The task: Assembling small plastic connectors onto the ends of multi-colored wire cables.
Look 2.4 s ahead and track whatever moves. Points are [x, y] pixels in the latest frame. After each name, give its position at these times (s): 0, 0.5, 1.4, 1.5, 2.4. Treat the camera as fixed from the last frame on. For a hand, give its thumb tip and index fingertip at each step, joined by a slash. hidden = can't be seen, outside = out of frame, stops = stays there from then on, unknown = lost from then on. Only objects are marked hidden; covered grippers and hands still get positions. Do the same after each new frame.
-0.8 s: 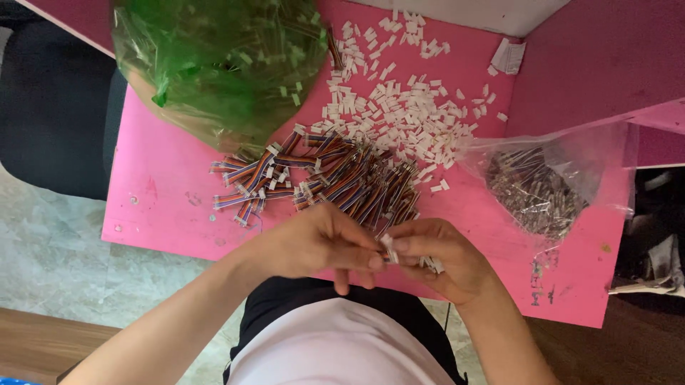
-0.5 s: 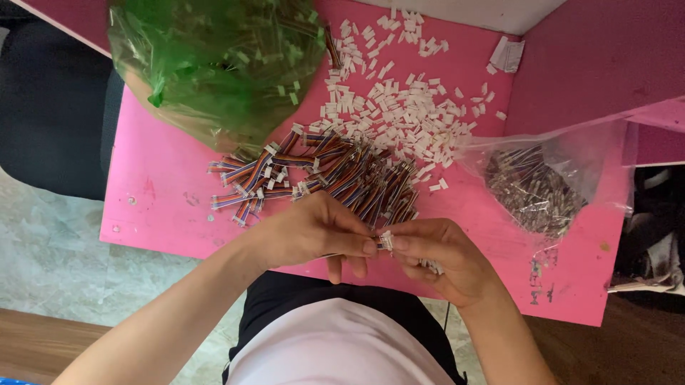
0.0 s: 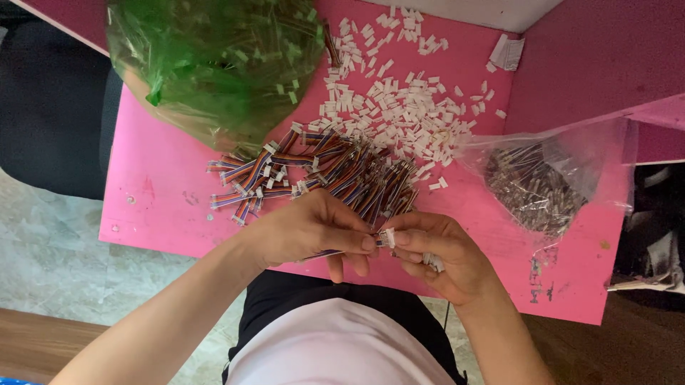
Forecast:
handful of white plastic connectors: [432, 261] [431, 259] [432, 260] [430, 259] [423, 238]
right hand: [404, 238]/[391, 230] [398, 242]/[388, 232] [398, 245]/[387, 234] [399, 243]/[387, 233] [391, 242]/[386, 232]

